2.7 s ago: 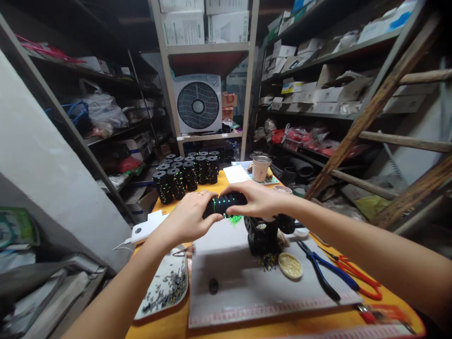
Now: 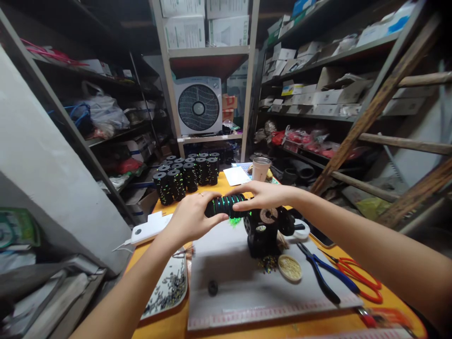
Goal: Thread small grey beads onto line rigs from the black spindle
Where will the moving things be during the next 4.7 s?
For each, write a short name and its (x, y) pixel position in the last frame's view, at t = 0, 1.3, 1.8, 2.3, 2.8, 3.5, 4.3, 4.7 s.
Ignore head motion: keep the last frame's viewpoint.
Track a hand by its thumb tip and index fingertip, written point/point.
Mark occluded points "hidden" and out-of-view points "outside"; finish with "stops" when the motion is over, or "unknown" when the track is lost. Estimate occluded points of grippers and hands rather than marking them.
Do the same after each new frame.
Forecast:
left hand: (227, 215)/(222, 198) (231, 202)/(222, 201) (234, 211)/(222, 200) stops
right hand: (236, 208)/(228, 199) (237, 219)/(227, 196) (241, 218)/(230, 192) (240, 215)/(230, 196) (236, 212)/(227, 203) (229, 204)/(228, 203) (237, 211)/(230, 193) (235, 205)/(233, 199)

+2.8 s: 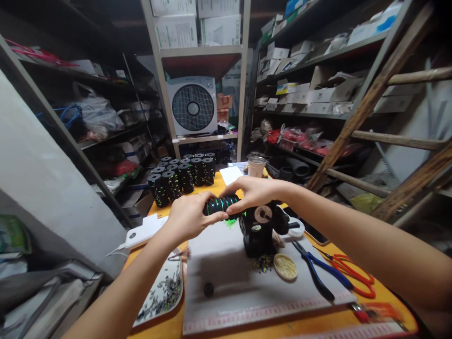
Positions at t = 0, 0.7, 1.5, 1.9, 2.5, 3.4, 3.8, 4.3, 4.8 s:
right hand: (229, 213)/(221, 204) (223, 205)/(222, 203) (230, 211)/(223, 194) (228, 206)/(226, 199) (233, 215)/(230, 204) (237, 216)/(229, 215) (236, 215)/(229, 210) (234, 214)/(230, 209) (240, 196)/(234, 177)

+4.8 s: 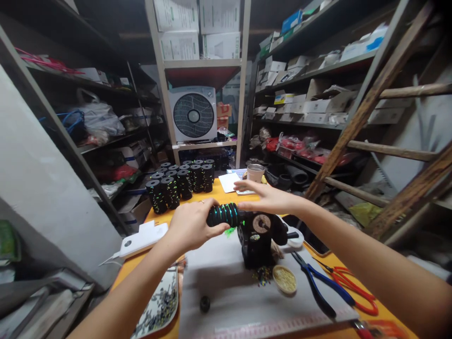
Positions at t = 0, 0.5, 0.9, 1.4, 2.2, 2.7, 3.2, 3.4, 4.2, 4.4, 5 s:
black ribbed spool stack with line rigs: (217, 216) (218, 216) (219, 218) (218, 216) (217, 215) (216, 216) (210, 220) (215, 219) (201, 223) (201, 223) (196, 226)
left hand: (229, 224)/(217, 211) (227, 224)/(219, 211) (228, 223)/(218, 209) (230, 222)/(220, 209) (228, 221)/(218, 210) (229, 222)/(214, 212) (215, 209)/(212, 210) (218, 212)/(213, 215) (157, 198)/(177, 184) (152, 200)/(169, 187) (152, 222)/(160, 213)
right hand: (239, 206)/(232, 186) (234, 226)/(226, 206) (234, 229)/(227, 207) (250, 223)/(229, 211) (228, 231)/(218, 207) (227, 229)/(220, 212) (225, 231)/(215, 210) (225, 231)/(216, 214) (233, 154)/(205, 167) (186, 178)/(181, 191) (175, 238)/(180, 219)

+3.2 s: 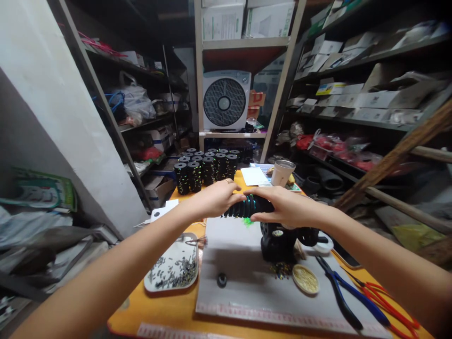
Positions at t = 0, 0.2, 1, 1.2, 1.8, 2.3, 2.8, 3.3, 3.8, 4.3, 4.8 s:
black ribbed spool stack with line rigs: (239, 205) (243, 205) (234, 205) (234, 205) (228, 207) stops
small black round nut: (222, 280) (222, 280) (222, 280) (222, 280) (222, 280) (213, 269) (203, 202) (200, 203) (203, 202) stops
left hand: (245, 196)/(240, 197) (248, 199)/(240, 202) (195, 175)/(215, 165) (189, 177)/(207, 166) (189, 196)/(196, 189) (214, 271)/(222, 259) (200, 199)/(202, 196) (192, 208)/(193, 194) (190, 214)/(202, 201) (193, 209)/(199, 202) (207, 195)/(205, 185)
right hand: (252, 218)/(243, 197) (252, 218)/(244, 201) (275, 141)/(239, 153) (221, 161)/(212, 174) (205, 215)/(206, 200) stops

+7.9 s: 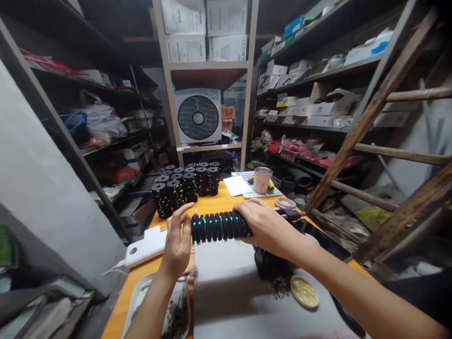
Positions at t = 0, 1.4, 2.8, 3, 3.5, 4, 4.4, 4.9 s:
bunch of thin fishing lines: hidden hidden hidden hidden (222, 245) (225, 252) (224, 259) (228, 262)
left hand: (187, 221)/(192, 208) (187, 219)/(193, 206) (180, 218)/(187, 206) (183, 225)/(197, 213) (228, 242)/(223, 232) (228, 246)/(226, 268) (224, 252)/(227, 278) (227, 256)/(228, 279)
right hand: (240, 233)/(237, 218) (246, 229)/(236, 218) (262, 243)/(238, 221) (274, 249)/(258, 222) (289, 282)/(279, 259) (282, 294)/(270, 277) (279, 273)/(265, 248) (242, 247)/(236, 237)

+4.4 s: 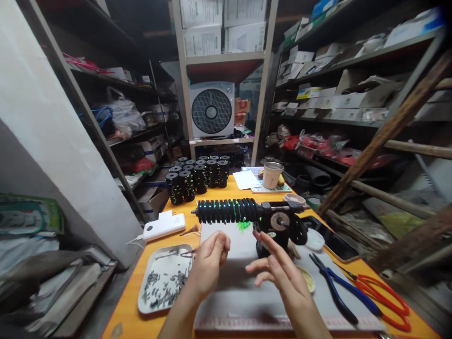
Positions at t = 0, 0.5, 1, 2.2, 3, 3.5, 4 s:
bunch of thin fishing lines: (225, 238) (228, 242) (232, 242) (222, 232) (221, 249) (220, 255) (229, 258)
left hand: (225, 232)/(226, 254) (227, 236)/(228, 256) (232, 242)/(230, 264) (207, 219)/(203, 205) (216, 254)/(229, 266) (222, 268)/(222, 302) (243, 224)/(257, 237)
right hand: (273, 255)/(264, 234) (241, 230)/(238, 223) (232, 231)/(233, 245) (224, 223)/(225, 244) (228, 238)/(233, 262) (228, 244)/(226, 268) (234, 256)/(232, 284)

